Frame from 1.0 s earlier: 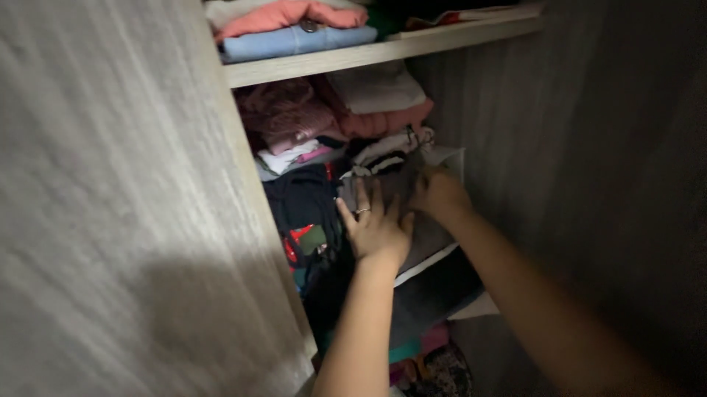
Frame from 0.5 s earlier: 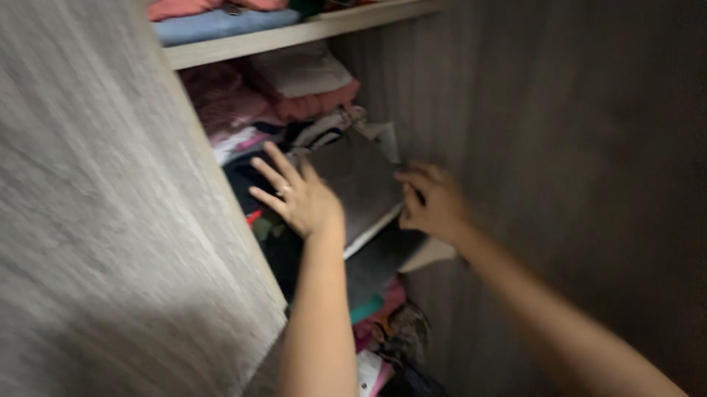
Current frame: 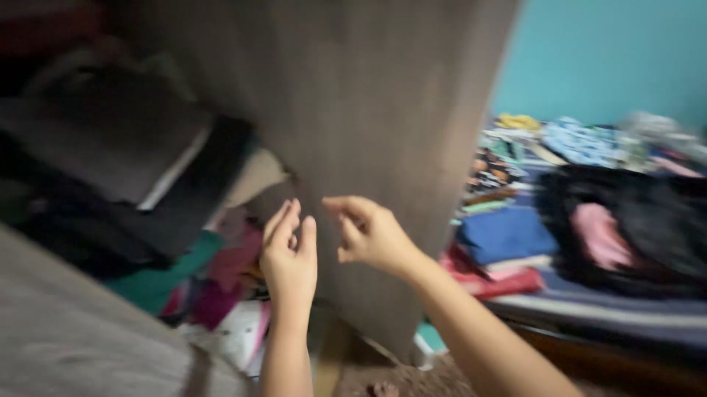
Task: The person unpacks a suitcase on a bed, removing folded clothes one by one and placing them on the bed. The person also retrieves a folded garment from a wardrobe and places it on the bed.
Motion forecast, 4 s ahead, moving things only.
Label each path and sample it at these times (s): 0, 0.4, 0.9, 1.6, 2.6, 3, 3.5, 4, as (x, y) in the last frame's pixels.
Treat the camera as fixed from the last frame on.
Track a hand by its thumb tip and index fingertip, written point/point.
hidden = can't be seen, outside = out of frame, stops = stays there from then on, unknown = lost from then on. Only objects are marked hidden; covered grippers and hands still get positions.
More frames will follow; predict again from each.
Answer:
pink toiletry pouch: (602, 236) (602, 236) (602, 236) (602, 236) (648, 258) (649, 240) (637, 240) (639, 245)
black fabric suitcase divider flap: (654, 215) (654, 215) (654, 215) (705, 263) outside outside stops
left hand: (309, 219)/(295, 203) (498, 300)/(487, 279) (687, 348)/(670, 330) (660, 323)/(651, 321) (678, 308)/(658, 299) (655, 296)/(649, 292) (609, 273)/(598, 258) (596, 261)/(586, 258)
right hand: (341, 219)/(327, 204) (523, 305)/(501, 283) outside (706, 363)/(686, 333) outside (659, 259)/(639, 249) (663, 266)/(658, 258) (654, 274)/(671, 273)

